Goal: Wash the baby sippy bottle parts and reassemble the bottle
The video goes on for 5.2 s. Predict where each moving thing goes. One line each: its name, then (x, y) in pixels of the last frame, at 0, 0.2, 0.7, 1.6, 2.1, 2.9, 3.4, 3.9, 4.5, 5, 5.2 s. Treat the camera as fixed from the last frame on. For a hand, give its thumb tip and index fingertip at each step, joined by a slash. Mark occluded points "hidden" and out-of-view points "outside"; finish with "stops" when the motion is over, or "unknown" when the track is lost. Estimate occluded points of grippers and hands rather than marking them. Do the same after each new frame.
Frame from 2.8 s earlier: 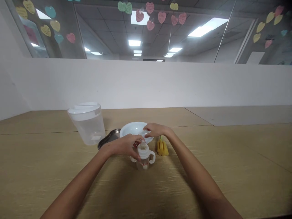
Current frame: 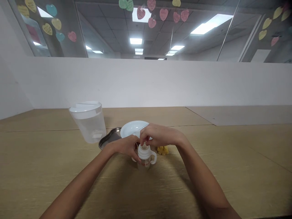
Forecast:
white bottle collar ring: (144, 150) (144, 150) (144, 149) (145, 123) (142, 116) (150, 110) (148, 111) (144, 115) (132, 118) (135, 123) (135, 124)
clear silicone nipple: (144, 145) (145, 145) (145, 144) (148, 117) (146, 112) (155, 107) (154, 108) (148, 111) (140, 113) (144, 119) (140, 122)
clear straw with white weight: hidden hidden hidden (142, 138) (139, 129) (139, 131) (142, 137) (140, 139) stops
left hand: (142, 164)/(145, 152) (141, 165)/(146, 151) (140, 165)/(147, 150) (146, 129)/(148, 131) (140, 122)/(143, 127) (138, 131)/(139, 132) (142, 138)/(143, 137) (141, 126)/(140, 115) (142, 123)/(137, 110) (144, 128)/(143, 114) (142, 131)/(140, 115)
right hand: (148, 143)/(143, 149) (148, 143)/(142, 148) (147, 142)/(142, 146) (148, 113)/(146, 112) (148, 107)/(146, 107) (156, 102)/(154, 104) (154, 103)/(152, 104) (148, 107)/(148, 109) (136, 115)/(137, 117) (138, 118)/(138, 119) (138, 119)/(137, 121)

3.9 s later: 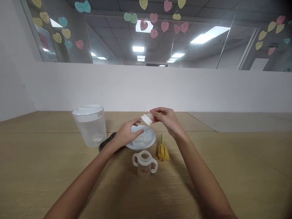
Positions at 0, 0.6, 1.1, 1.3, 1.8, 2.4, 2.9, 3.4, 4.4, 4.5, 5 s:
white bottle collar ring: (146, 120) (134, 122) (138, 127) (138, 128) (138, 130) (142, 132) (134, 135) (133, 140) stops
clear silicone nipple: (150, 116) (143, 117) (146, 123) (142, 126) (143, 127) (155, 118) (147, 129) (147, 133) (147, 135) (147, 138) (147, 140)
left hand: (143, 131)/(142, 119) (144, 127)/(139, 114) (146, 132)/(145, 118) (144, 135)/(142, 119) (143, 138)/(143, 120) (149, 139)/(149, 125) (138, 138)/(138, 132) (134, 142)/(137, 132) (135, 140)/(136, 131) (132, 131)/(133, 125) (76, 110)/(60, 105)
right hand: (151, 112)/(150, 113) (139, 119)/(139, 121) (140, 122)/(140, 123) (140, 123)/(139, 125) (141, 123)/(141, 125) (156, 110)/(155, 116) (148, 133)/(147, 129) (151, 134)/(148, 134) (148, 135)/(148, 134) (148, 133)/(148, 132) (157, 118)/(155, 119)

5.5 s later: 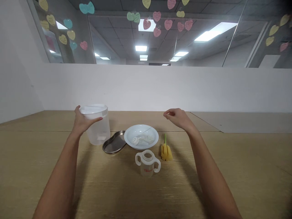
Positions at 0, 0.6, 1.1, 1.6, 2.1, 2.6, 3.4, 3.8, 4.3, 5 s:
translucent pitcher with white lid: (96, 124) (104, 105) (120, 114) (123, 115) (119, 112) (118, 118) (115, 121) (115, 121) (113, 109) (89, 122)
left hand: (101, 118)/(80, 105) (113, 117)/(101, 92) (131, 128)/(133, 110) (132, 129)/(139, 115) (123, 120)/(111, 94) (120, 130)/(109, 90) (131, 135)/(141, 111) (132, 135)/(142, 112) (124, 131)/(116, 95) (92, 114)/(69, 104)
right hand: (166, 115)/(164, 117) (169, 113)/(167, 115) (169, 113)/(168, 116) (170, 113)/(168, 116) (170, 113)/(168, 115) (172, 112)/(170, 114) stops

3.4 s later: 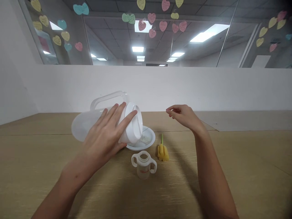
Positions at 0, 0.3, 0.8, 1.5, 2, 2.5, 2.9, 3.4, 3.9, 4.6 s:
translucent pitcher with white lid: (109, 123) (109, 123) (106, 111) (84, 125) (90, 126) stops
left hand: (126, 136)/(136, 112) (127, 137)/(136, 113) (118, 133)/(110, 97) (87, 116)/(63, 106) (92, 117)/(73, 107) (94, 118)/(76, 108) (93, 118)/(76, 109) (86, 106)/(57, 92) (138, 130)/(139, 128) (137, 134)/(139, 133)
right hand: (168, 112)/(167, 114) (168, 111)/(167, 114) (169, 112)/(167, 114) (168, 112)/(166, 115) (168, 112)/(166, 115) (167, 112)/(166, 116) (167, 113)/(165, 116) (164, 118)/(163, 121) (165, 137)/(160, 134) (163, 138)/(164, 137)

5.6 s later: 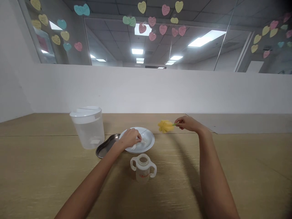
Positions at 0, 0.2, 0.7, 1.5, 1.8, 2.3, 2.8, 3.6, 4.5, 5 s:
yellow sponge brush with green handle: (168, 126) (168, 121) (155, 108) (135, 114) (137, 116) (136, 117) (137, 122) (134, 133) (131, 133) hidden
clear straw with white weight: (141, 142) (140, 139) (134, 123) (127, 118) (128, 117) (127, 117) (120, 113) (138, 124) (132, 120) (105, 116)
left hand: (140, 140)/(142, 141) (139, 137)/(140, 138) (135, 124)/(135, 126) (126, 119)/(129, 120) (126, 119)/(127, 121) (127, 119)/(127, 121) (122, 112)/(122, 115) (138, 124)/(139, 124) (133, 121)/(133, 121) (110, 113)/(106, 114)
right hand: (177, 125)/(175, 127) (176, 124)/(175, 125) (162, 125)/(164, 127) (149, 128)/(148, 130) (145, 126)/(147, 131) (145, 127)/(147, 132) (149, 128)/(157, 131) (145, 136)/(155, 140) (144, 136)/(154, 139) (151, 130)/(163, 133)

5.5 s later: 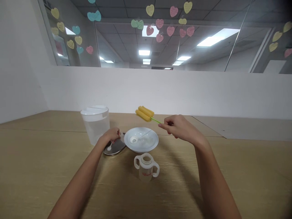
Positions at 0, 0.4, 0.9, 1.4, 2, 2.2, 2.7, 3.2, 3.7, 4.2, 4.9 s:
yellow sponge brush with green handle: (148, 116) (148, 116) (148, 116) (152, 113) (154, 113) (154, 114) (150, 120) (142, 124) (140, 123) (149, 115) (148, 118)
clear straw with white weight: (114, 141) (118, 140) (115, 145) (115, 147) (115, 149) stops
clear plastic bottle cap: (144, 139) (144, 139) (144, 139) (144, 139) (144, 138) (144, 136) (126, 109) (135, 123) (132, 121) (121, 117) (117, 140)
left hand: (120, 139)/(119, 137) (120, 142)/(120, 142) (120, 139)/(118, 139) (141, 133)/(140, 131) (145, 142)/(145, 137) (143, 139)/(145, 134) (125, 112)/(124, 107) (137, 122)/(139, 119) (136, 129)/(135, 118) (124, 122)/(124, 113) (117, 142)/(120, 135)
right hand: (160, 125)/(172, 131) (159, 125)/(171, 131) (160, 125)/(172, 131) (163, 122)/(175, 130) (165, 122)/(176, 129) (165, 122)/(177, 129) (161, 128)/(174, 134) (155, 129)/(168, 132) (152, 129)/(162, 135) (162, 124)/(174, 130) (160, 125)/(172, 131)

